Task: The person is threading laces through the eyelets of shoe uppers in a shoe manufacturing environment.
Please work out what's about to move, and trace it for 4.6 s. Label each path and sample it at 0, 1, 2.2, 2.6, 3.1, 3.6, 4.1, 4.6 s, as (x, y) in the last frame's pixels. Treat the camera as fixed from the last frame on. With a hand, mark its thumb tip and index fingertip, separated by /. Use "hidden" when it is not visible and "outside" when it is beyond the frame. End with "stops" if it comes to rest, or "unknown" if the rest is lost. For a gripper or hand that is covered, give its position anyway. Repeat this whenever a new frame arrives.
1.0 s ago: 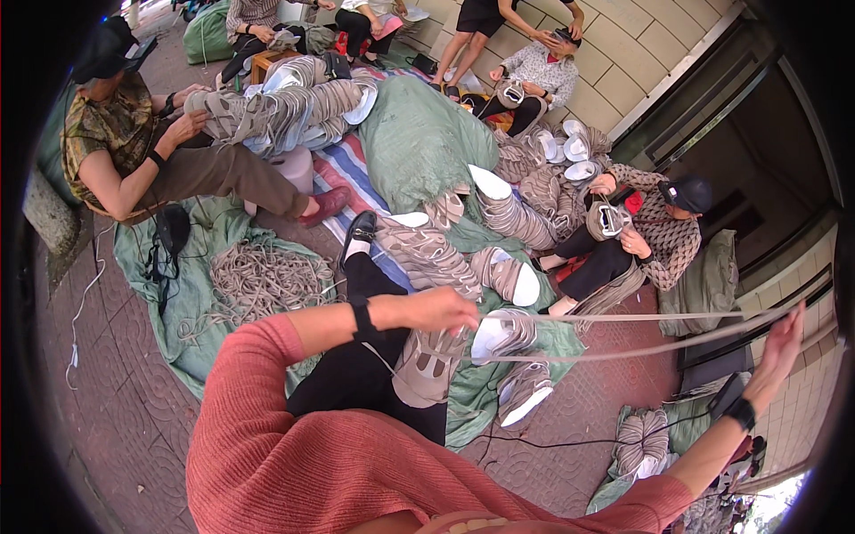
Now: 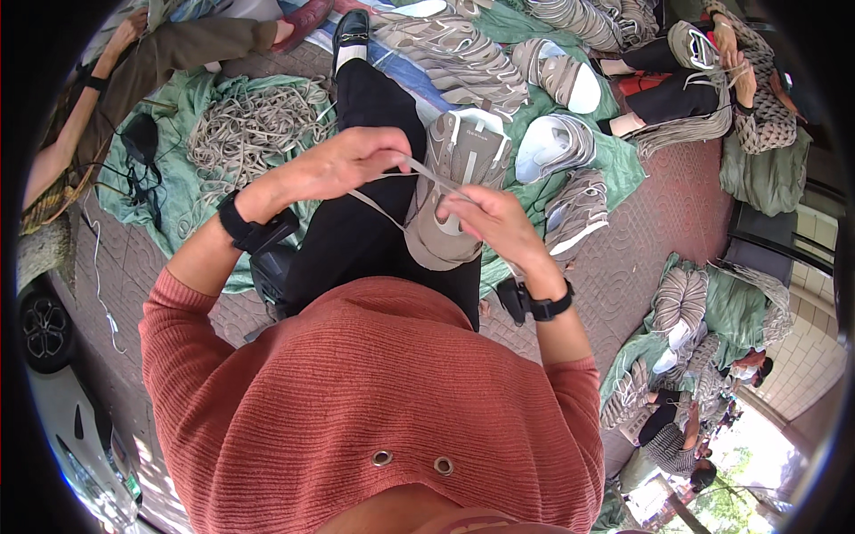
flat beige shoelace: (430, 175) (454, 187) (435, 185) (440, 183) (440, 185) (470, 181) (451, 189) (447, 187)
left hand: (403, 157)/(399, 169) (429, 153)/(431, 154) (430, 194)/(423, 202) (432, 185)/(443, 165) (434, 191)/(432, 170) (434, 207)/(427, 167) (426, 195)/(429, 182) (424, 189)/(413, 189)
right hand: (451, 208)/(445, 211) (474, 156)/(473, 156) (447, 179)/(442, 175) (466, 186)/(453, 183) (453, 180)/(446, 174) (663, 148)/(663, 146) (463, 190)/(474, 175) (466, 185)/(476, 183)

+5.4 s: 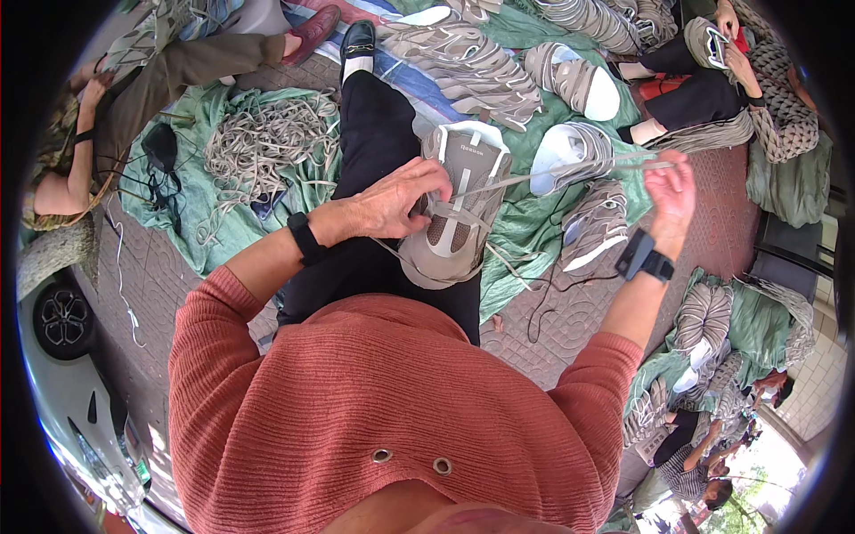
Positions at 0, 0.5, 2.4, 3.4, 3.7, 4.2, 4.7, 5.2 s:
taupe and white shoe upper: (454, 204) (458, 211) (453, 203) (442, 197) (441, 193) (439, 191) (438, 200) (450, 203)
flat beige shoelace: (464, 200) (479, 221) (456, 203) (442, 203) (441, 191) (441, 194) (455, 200) (449, 200)
left hand: (425, 220)/(443, 201) (466, 201)/(467, 184) (454, 173)/(457, 167) (440, 189)/(447, 189) (440, 186)/(446, 184) (440, 180)/(445, 178) (449, 197)/(457, 198) (456, 146)/(469, 149)
right hand: (674, 158)/(677, 159) (512, 216)/(500, 253) (495, 207)/(489, 210) (449, 213)/(446, 217) (446, 206)/(442, 206) (454, 200)/(446, 207) (462, 211)/(473, 189) (477, 217)/(483, 204)

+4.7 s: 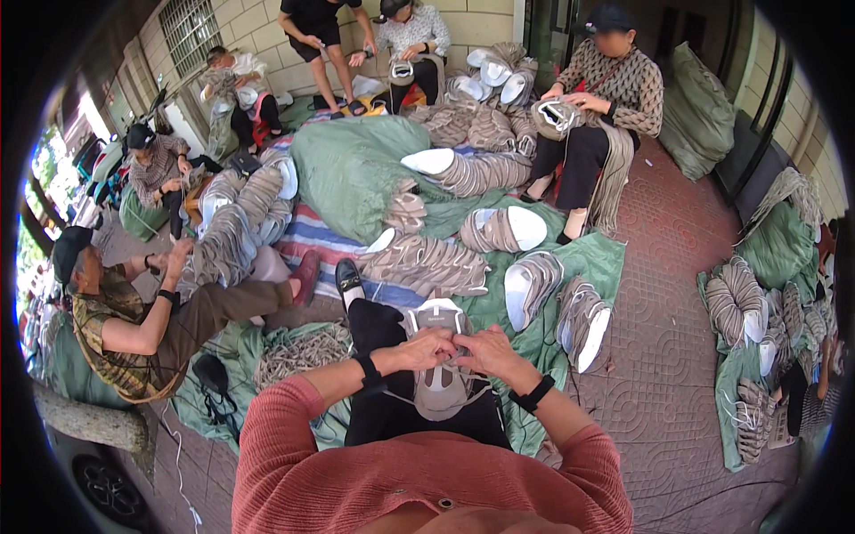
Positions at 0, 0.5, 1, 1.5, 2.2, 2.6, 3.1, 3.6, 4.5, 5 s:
flat beige shoelace: (450, 358) (442, 357) (426, 370) (439, 361) (442, 348) (442, 349) (442, 351) (442, 350) (440, 349) (430, 333)
left hand: (445, 358)/(451, 357) (431, 319)/(440, 317) (201, 206)/(199, 208) (424, 350)/(433, 342) (430, 344)/(435, 337) (428, 344)/(439, 338) (433, 350)/(437, 347) (436, 345)/(436, 341) (407, 289)/(404, 287) (381, 265)/(376, 290)
right hand: (458, 363)/(458, 344) (467, 360)/(466, 348) (466, 358)/(460, 347) (475, 381)/(466, 369) (459, 342)/(460, 338) (459, 343)/(462, 334) (459, 346)/(458, 337) (459, 349)/(459, 341) (468, 352)/(464, 354) (445, 352)/(441, 344)

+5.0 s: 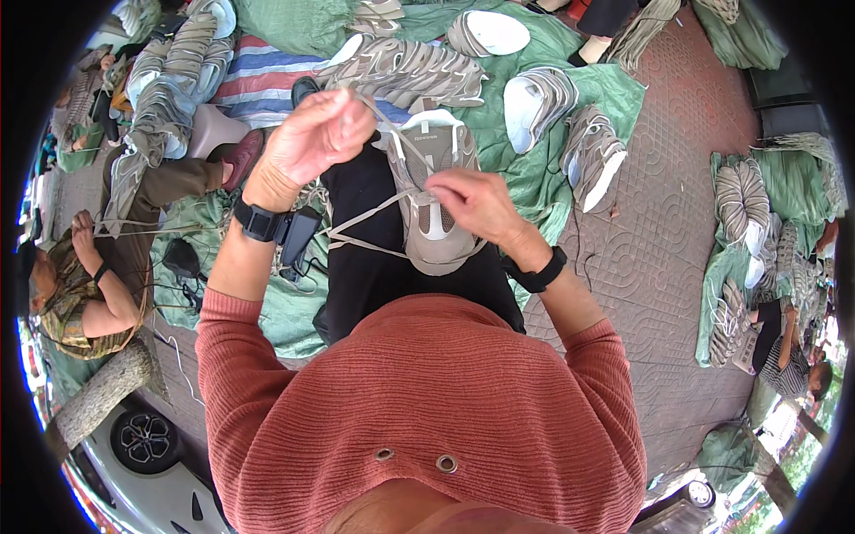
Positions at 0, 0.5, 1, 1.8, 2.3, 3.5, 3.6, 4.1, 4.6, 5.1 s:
flat beige shoelace: (421, 171) (423, 189) (433, 193) (436, 189) (413, 190) (491, 170) (487, 176) (436, 185) (440, 168) (459, 172)
left hand: (344, 86)/(339, 123) (112, 200)/(114, 185) (135, 294)/(134, 291) (404, 195)/(405, 190) (407, 192)/(408, 203) (410, 184)/(407, 173) (414, 190)/(411, 178) (416, 197)/(421, 190) (408, 198)/(418, 176) (438, 163)/(431, 162)
right hand: (439, 190)/(433, 180) (555, 134)/(536, 125) (738, 227)/(736, 220) (467, 140)/(461, 132) (427, 183)/(416, 185) (749, 155)/(750, 145) (757, 175)/(755, 166) (450, 170)/(445, 161) (464, 133)/(481, 137) (479, 178)/(476, 188)

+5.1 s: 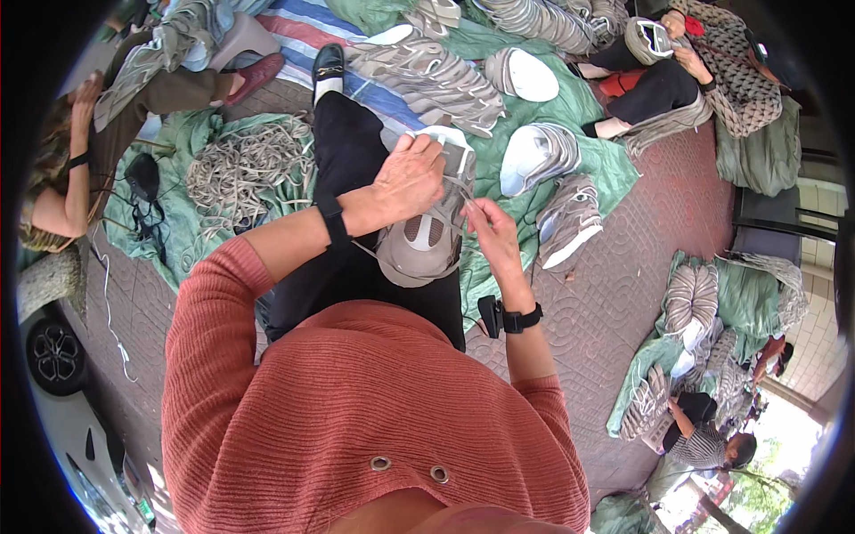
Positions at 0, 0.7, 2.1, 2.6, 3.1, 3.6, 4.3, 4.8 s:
taupe and white shoe upper: (427, 211) (417, 198) (401, 191) (427, 211) (434, 211) (426, 216) (439, 212) (442, 189)
flat beige shoelace: (454, 194) (411, 190) (365, 139) (414, 193) (424, 197) (442, 207) (377, 145) (418, 196)
left hand: (438, 178)/(432, 174) (283, 146)/(270, 148) outside (174, 43)/(189, 34) (418, 244)/(426, 224) (425, 193)/(428, 181) (244, 83)/(269, 88) (138, 218)/(136, 207)
right hand: (470, 205)/(464, 214) (458, 208)/(452, 218) (459, 197)/(463, 193) (461, 207)/(459, 194) (455, 211)/(462, 216) (471, 198)/(465, 200) (418, 192)/(413, 178) (679, 231)/(675, 222)

